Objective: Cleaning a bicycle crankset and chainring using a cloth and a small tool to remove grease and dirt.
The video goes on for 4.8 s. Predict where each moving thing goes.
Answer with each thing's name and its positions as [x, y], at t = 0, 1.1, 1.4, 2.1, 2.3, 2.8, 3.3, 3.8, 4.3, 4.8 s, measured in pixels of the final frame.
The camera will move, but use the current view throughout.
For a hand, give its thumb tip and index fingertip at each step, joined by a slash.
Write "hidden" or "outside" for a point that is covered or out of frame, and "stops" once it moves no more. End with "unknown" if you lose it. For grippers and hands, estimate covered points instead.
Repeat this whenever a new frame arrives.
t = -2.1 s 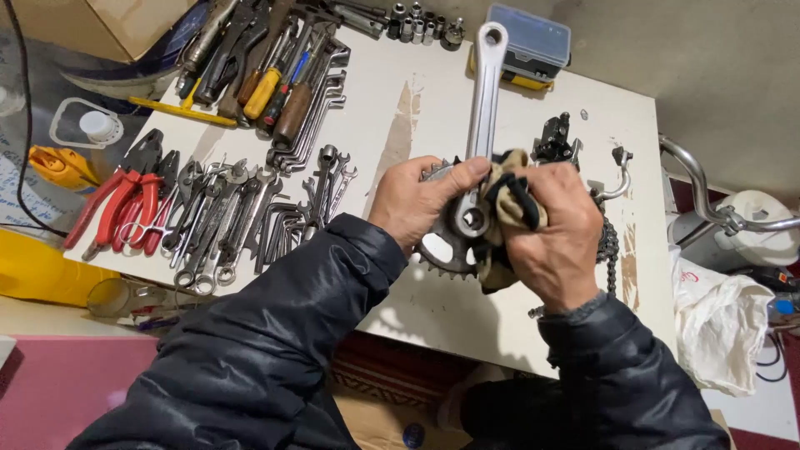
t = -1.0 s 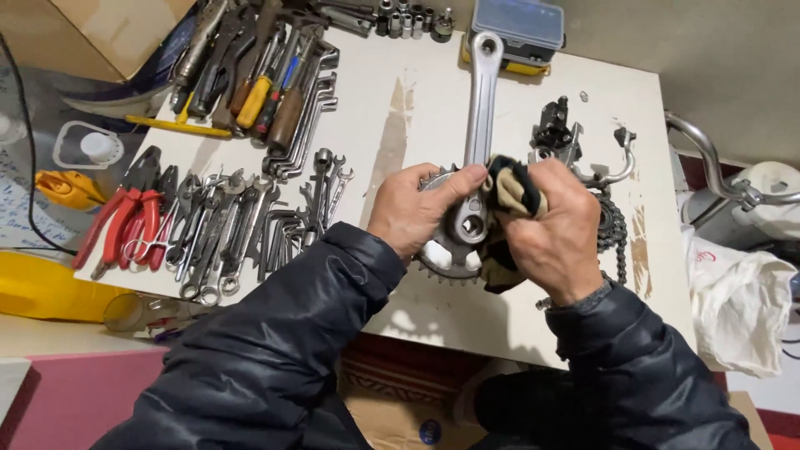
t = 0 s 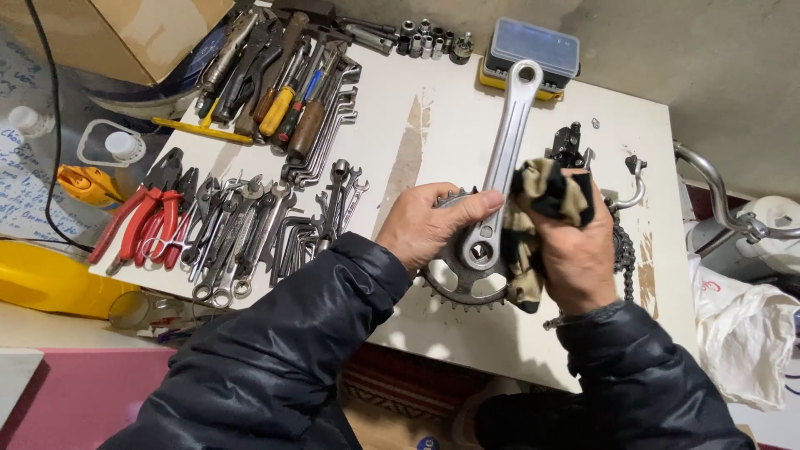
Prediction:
silver crank arm with chainring: [486, 230] [485, 236] [479, 229] [479, 226] [469, 216] [475, 219] [475, 209] [472, 203] [473, 200] [466, 201]
black and tan striped cloth: [538, 219] [525, 249] [520, 248] [516, 255] [508, 257] [511, 246] [539, 213] [549, 208] [533, 215] [509, 243]
left hand: [496, 200]/[470, 220] [494, 204]/[470, 229] [484, 195]/[463, 222] [487, 192]/[462, 218] [475, 183]/[453, 211] [481, 184]/[458, 212] [476, 177]/[456, 206] [469, 171]/[451, 202] [472, 164]/[452, 202] [464, 168]/[445, 203]
right hand: [512, 201]/[534, 181] [500, 250]/[510, 208] [500, 254]/[504, 207] [504, 250]/[497, 217] [494, 273]/[482, 246] [498, 253]/[492, 212] [522, 197]/[531, 159] [543, 192]/[553, 169] [514, 201]/[525, 177] [491, 250]/[505, 233]

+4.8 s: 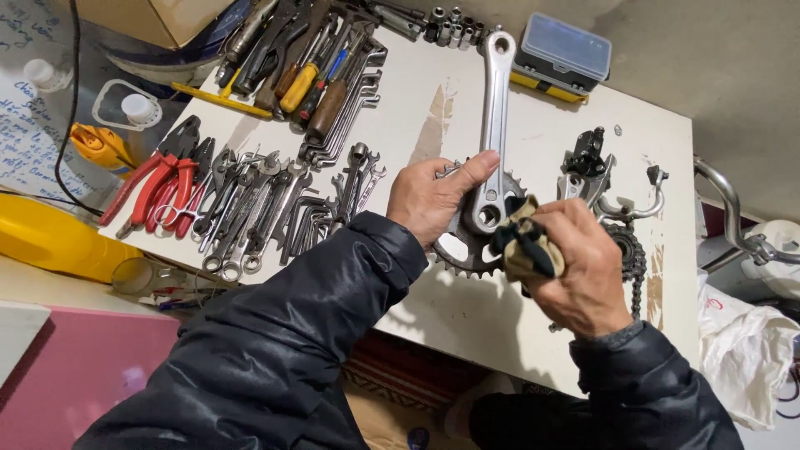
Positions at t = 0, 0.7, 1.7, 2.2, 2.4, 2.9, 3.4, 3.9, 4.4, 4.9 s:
silver crank arm with chainring: [490, 195] [498, 203] [487, 185] [493, 189] [495, 187] [493, 186] [501, 192] [498, 187] [505, 184] [540, 209]
black and tan striped cloth: [528, 241] [533, 231] [553, 230] [530, 227] [544, 219] [532, 222] [533, 233] [565, 219] [568, 214] [614, 216]
left hand: [493, 160]/[467, 195] [502, 169]/[473, 201] [490, 152]/[465, 186] [493, 158]/[469, 193] [496, 154]/[471, 191] [493, 156]/[471, 198] [500, 161]/[474, 195] [500, 153]/[476, 193] [489, 164]/[477, 193] [515, 230]/[486, 152]
right hand: [509, 247]/[524, 231] [520, 233]/[529, 210] [535, 224]/[549, 210] [513, 228]/[519, 216] [517, 224]/[536, 203] [515, 224]/[531, 201] [514, 234]/[524, 211] [549, 188]/[574, 181] [541, 193]/[555, 181] [596, 217]/[617, 180]

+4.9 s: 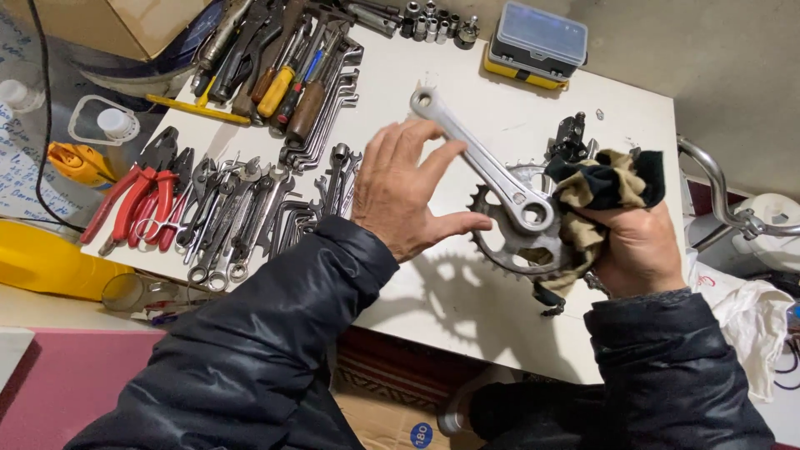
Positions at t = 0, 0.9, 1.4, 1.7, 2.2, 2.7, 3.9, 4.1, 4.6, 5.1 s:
silver crank arm with chainring: [518, 200] [491, 202] [468, 165] [459, 158] [446, 142] [449, 140] [499, 164] [499, 163] [515, 187] [512, 189]
black and tan striped cloth: [590, 202] [598, 199] [545, 225] [544, 226] [517, 227] [570, 189] [548, 152] [566, 167] [558, 200] [557, 201]
left hand: [491, 223]/[459, 147] [478, 216]/[433, 224] [459, 195]/[426, 202] [451, 188]/[421, 198] [441, 177]/[421, 190] [436, 173]/[427, 199] [474, 194]/[458, 217] [468, 191]/[453, 211] [478, 209]/[455, 222] [479, 211]/[456, 224]
right hand: [572, 205]/[591, 166] [595, 182]/[608, 165] [567, 238]/[583, 191] [561, 212]/[579, 180] [549, 218]/[547, 191] [634, 151]/[626, 151] [536, 149]/[554, 119] [580, 125]/[577, 118] [541, 159]/[554, 142] [552, 156]/[565, 129]

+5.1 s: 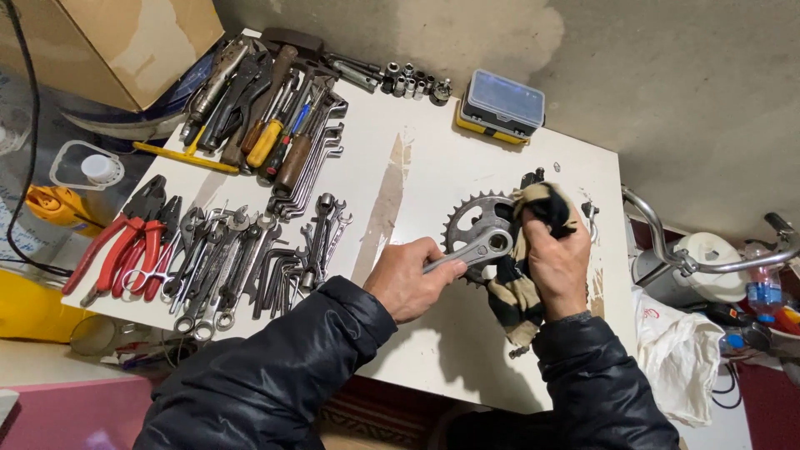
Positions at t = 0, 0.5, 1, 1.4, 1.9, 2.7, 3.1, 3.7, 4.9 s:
silver crank arm with chainring: [488, 245] [491, 247] [491, 244] [487, 244] [485, 249] [492, 248] [495, 243] [487, 222] [485, 220]
black and tan striped cloth: [525, 256] [528, 262] [531, 258] [526, 254] [523, 259] [528, 257] [544, 254] [514, 250] [522, 260]
left hand: [459, 264]/[439, 273] [464, 268]/[443, 273] [464, 269]/[444, 272] [460, 265]/[439, 270] [460, 270]/[438, 274] [466, 269]/[444, 274] [471, 265]/[459, 286] [468, 247]/[463, 272] [466, 246]/[460, 271]
right hand: [521, 218]/[531, 197] [522, 222]/[537, 209] [514, 219]/[534, 204] [513, 235]/[533, 210] [502, 241]/[525, 213] [514, 220]/[535, 206] [553, 206]/[564, 203] [503, 225]/[519, 209] [515, 213]/[513, 213]

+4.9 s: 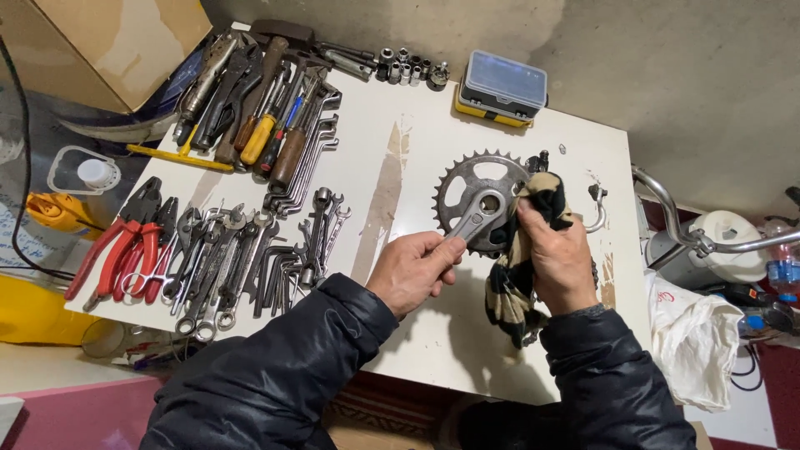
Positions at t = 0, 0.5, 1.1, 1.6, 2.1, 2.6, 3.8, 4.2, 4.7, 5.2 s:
silver crank arm with chainring: [481, 210] [480, 211] [474, 209] [471, 212] [445, 191] [456, 205] [459, 203] [470, 209] [468, 205] [459, 202]
black and tan striped cloth: [521, 250] [510, 243] [500, 238] [516, 243] [486, 217] [481, 233] [475, 244] [482, 251] [484, 251] [469, 250]
left hand: [462, 238]/[457, 264] [462, 240]/[455, 264] [457, 238]/[455, 262] [452, 235]/[459, 262] [434, 219]/[446, 248] [443, 234]/[452, 259] [446, 233]/[454, 262] [451, 239]/[459, 270] [450, 237]/[458, 264] [443, 236]/[453, 258]
right hand: [512, 202]/[511, 201] [501, 217]/[510, 203] [482, 220]/[495, 201] [527, 204]/[538, 200] [475, 224]/[490, 212] [480, 241]/[481, 230] [476, 238]/[476, 224] [501, 220]/[500, 204] [506, 213]/[503, 202] [470, 247]/[464, 231]

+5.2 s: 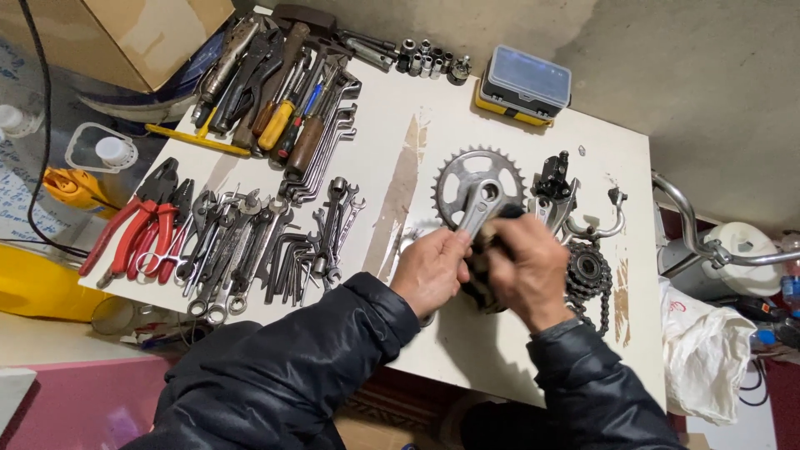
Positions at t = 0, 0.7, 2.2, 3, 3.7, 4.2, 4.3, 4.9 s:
silver crank arm with chainring: [481, 200] [469, 200] [478, 202] [471, 205] [465, 211] [455, 244] [450, 248] [436, 245]
black and tan striped cloth: [488, 250] [505, 213] [494, 238] [481, 249] [490, 247] [487, 262] [482, 268] [470, 252]
left hand: [463, 233]/[471, 257] [454, 228]/[463, 253] [462, 233]/[470, 260] [457, 229]/[461, 261] [453, 233]/[459, 260] [454, 266]/[464, 278] [442, 267]/[456, 280] [429, 264]/[440, 290]
right hand: [488, 246]/[484, 230] [490, 239]/[491, 231] [498, 248]/[499, 226] [483, 252]/[474, 244] [498, 239]/[508, 225] [487, 253]/[493, 239] [477, 258]/[482, 244] [480, 261]/[476, 242]

